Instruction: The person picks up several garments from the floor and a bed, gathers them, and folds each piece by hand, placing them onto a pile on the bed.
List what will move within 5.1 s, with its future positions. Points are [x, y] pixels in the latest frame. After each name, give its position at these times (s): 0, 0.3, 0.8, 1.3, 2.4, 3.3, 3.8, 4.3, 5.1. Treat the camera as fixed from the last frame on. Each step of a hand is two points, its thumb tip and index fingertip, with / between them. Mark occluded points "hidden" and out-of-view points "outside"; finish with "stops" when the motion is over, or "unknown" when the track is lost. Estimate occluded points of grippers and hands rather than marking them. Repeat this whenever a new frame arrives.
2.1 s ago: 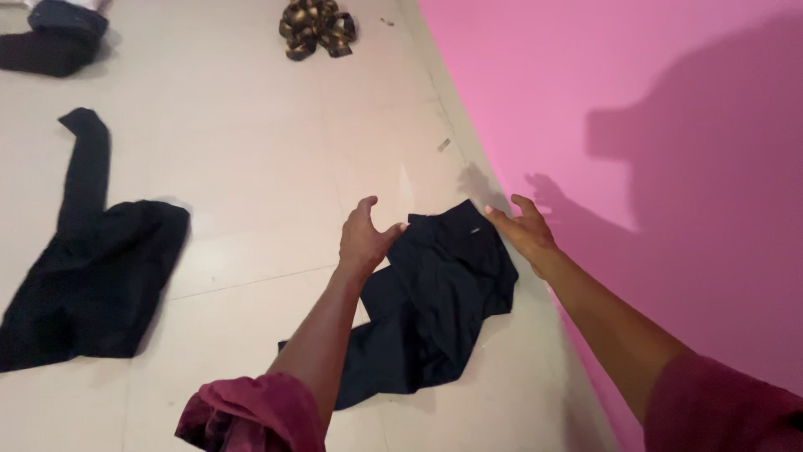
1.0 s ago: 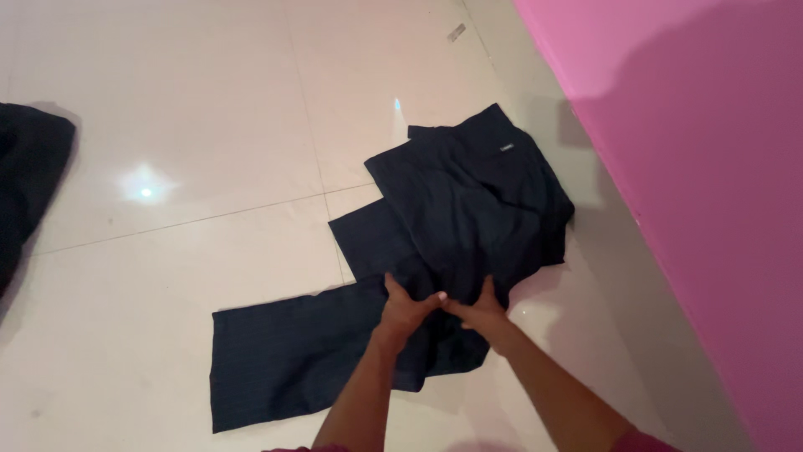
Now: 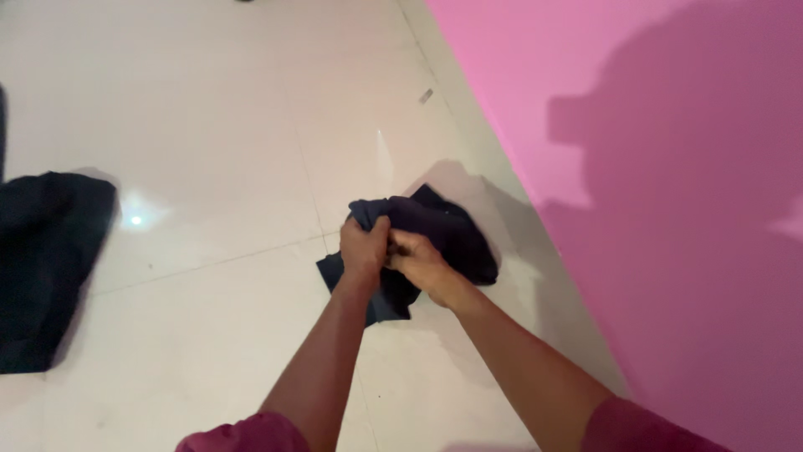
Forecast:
navy pinstriped trousers: [420, 239] [378, 280] [344, 238] [200, 278] hidden outside hidden hidden hidden
left hand: [385, 220]/[379, 225] [354, 225]/[356, 228] [180, 285]/[247, 238] outside unknown
right hand: [385, 260]/[374, 250] [429, 242]/[425, 211] [438, 261]/[391, 298] [157, 271]/[71, 320] outside unknown

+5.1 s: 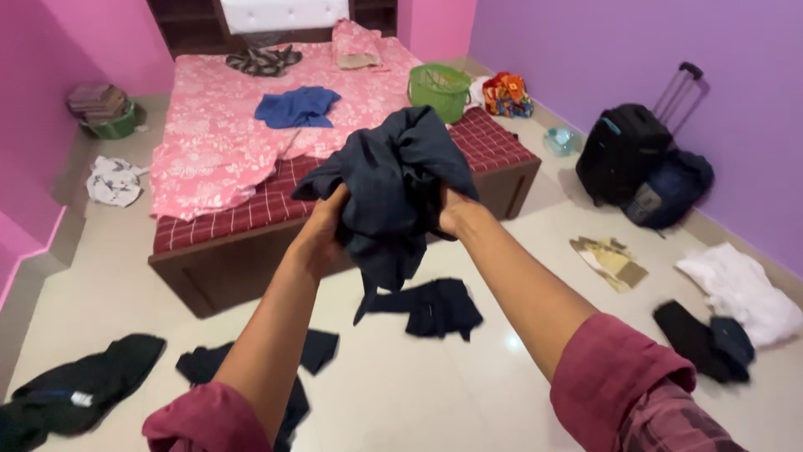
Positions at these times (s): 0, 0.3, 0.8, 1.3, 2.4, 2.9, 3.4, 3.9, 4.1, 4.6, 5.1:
navy pinstriped trousers: [391, 188] [368, 145] [333, 109] [314, 98] [303, 118] [327, 151] stops
left hand: [352, 178]/[364, 174] [336, 130]/[336, 131] [303, 89]/[305, 92] [291, 81]/[291, 82] [290, 83]/[286, 86] [286, 110]/[266, 115] [281, 112]/[262, 117] [256, 120]/[233, 124] [243, 137]/[216, 140] [221, 186]/[187, 195] [187, 242]/[149, 250]
right hand: [425, 153]/[396, 170] [400, 110]/[378, 125] [354, 82]/[339, 96] [331, 70]/[321, 78] [325, 95]/[318, 111] [315, 90]/[318, 104] [313, 87]/[316, 102] [293, 82]/[295, 98] [284, 84]/[286, 98] [259, 118]/[258, 131] [210, 175]/[218, 179]

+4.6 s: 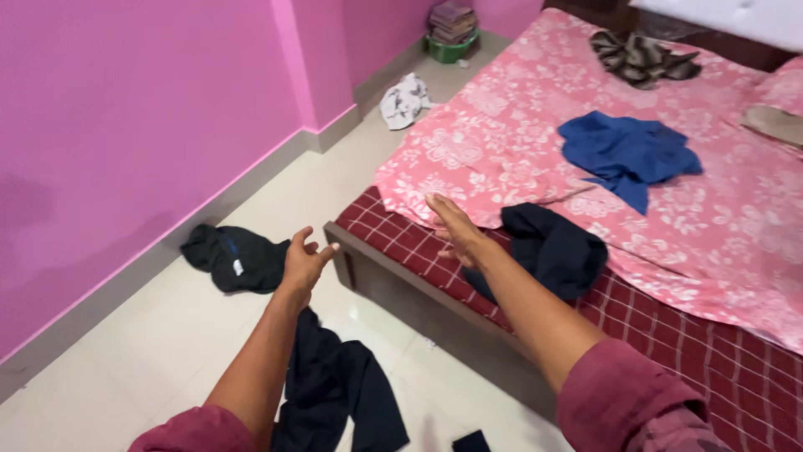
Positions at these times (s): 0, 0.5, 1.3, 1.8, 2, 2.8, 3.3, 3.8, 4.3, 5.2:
dark navy trousers: [329, 383] [329, 383] [329, 383] [329, 383] [363, 353] [350, 325] [325, 282] [387, 190] [482, 187] [485, 254]
left hand: [338, 247]/[310, 229] [290, 267]/[263, 248] [316, 311]/[295, 297] [337, 323]/[308, 321] [342, 327]/[314, 328] [332, 301]/[329, 302] [303, 261]/[308, 261] [382, 181]/[379, 173] [485, 161]/[487, 153] [482, 204]/[477, 189]
right hand: [431, 198]/[438, 197] [342, 224]/[366, 218] [361, 278]/[384, 270] [373, 302]/[401, 294] [365, 310]/[395, 308] [333, 295]/[343, 295] [304, 253]/[312, 249] [388, 173]/[391, 160] [497, 159]/[506, 140] [502, 197]/[515, 180]

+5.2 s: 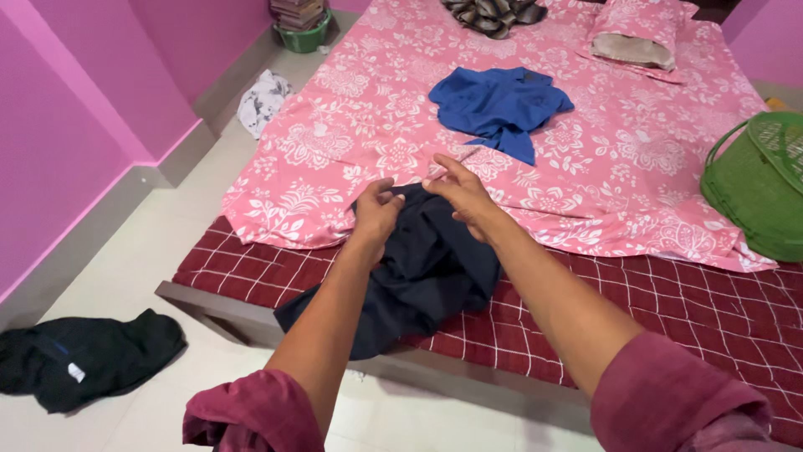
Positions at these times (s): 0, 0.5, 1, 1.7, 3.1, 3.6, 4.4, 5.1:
dark green trousers with white tag: [88, 358] [88, 358] [88, 358] [88, 358] [88, 358] [88, 358] [88, 358] [158, 298]
left hand: [402, 200]/[391, 181] [316, 209]/[299, 187] [113, 264]/[90, 241] outside [109, 271]/[88, 255] [150, 286]/[122, 273] [178, 333]/[134, 332] [179, 292]/[174, 282]
right hand: [426, 185]/[436, 157] [373, 194]/[392, 164] [216, 208]/[266, 172] [21, 197]/[108, 168] [158, 224]/[206, 210] [197, 261]/[235, 251] [219, 312]/[258, 300] [178, 290]/[221, 274]

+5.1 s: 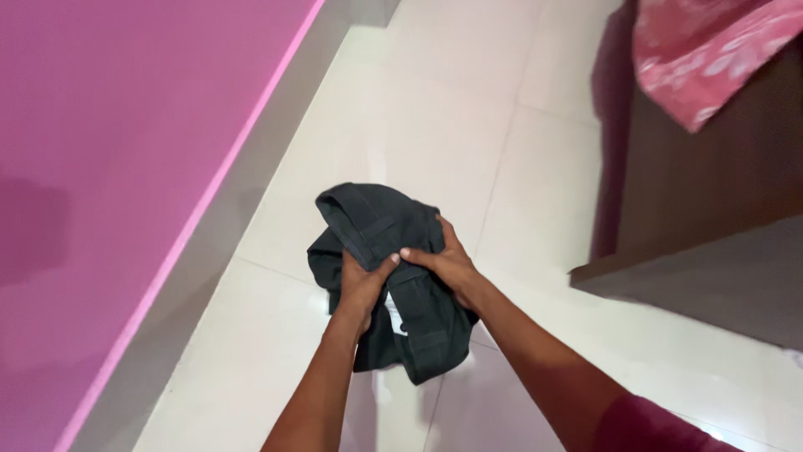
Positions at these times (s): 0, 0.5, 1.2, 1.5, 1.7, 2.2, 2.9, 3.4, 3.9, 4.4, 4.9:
dark green trousers with white tag: [395, 276] [426, 198] outside outside outside outside outside outside outside hidden hidden
left hand: [397, 256]/[366, 234] [424, 173]/[375, 133] outside/[788, 41] outside outside outside [759, 24]/outside outside outside outside outside
right hand: [404, 254]/[436, 218] [437, 174]/[480, 103] outside outside outside outside outside outside outside outside outside

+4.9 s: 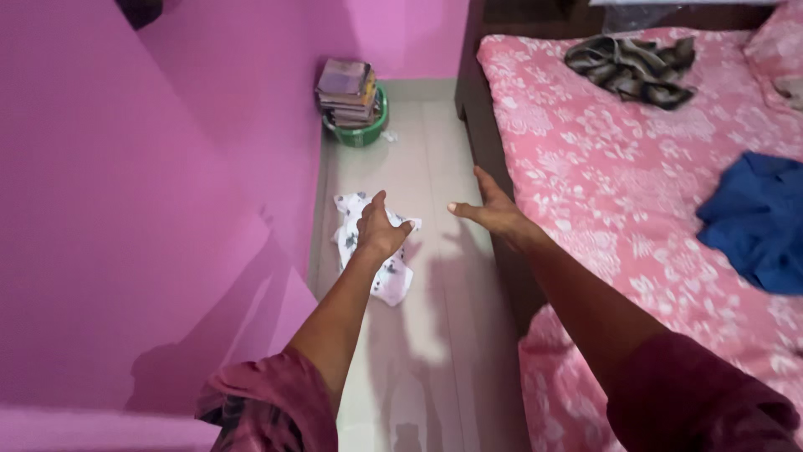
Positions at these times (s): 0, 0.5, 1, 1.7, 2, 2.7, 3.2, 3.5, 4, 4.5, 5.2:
white floral shirt: [383, 261] [383, 261] [383, 261] [383, 261] [383, 261] [365, 327] [372, 287] [394, 238] [430, 173] [468, 158] [612, 204]
left hand: [411, 226]/[379, 193] [370, 213]/[343, 186] [368, 220]/[343, 196] [370, 282]/[343, 261] [372, 329]/[333, 310] [390, 350]/[368, 352] [382, 304]/[377, 295] [398, 239]/[399, 231] [429, 155]/[426, 153] [469, 139]/[454, 138] [616, 178]/[625, 179]
right hand: [450, 207]/[479, 168] [406, 190]/[429, 156] [398, 199]/[423, 176] [404, 254]/[421, 227] [401, 300]/[410, 267] [389, 340]/[381, 349] [383, 290]/[380, 289] [411, 220]/[412, 227] [459, 159]/[445, 164] [514, 130]/[477, 141] [689, 182]/[632, 180]

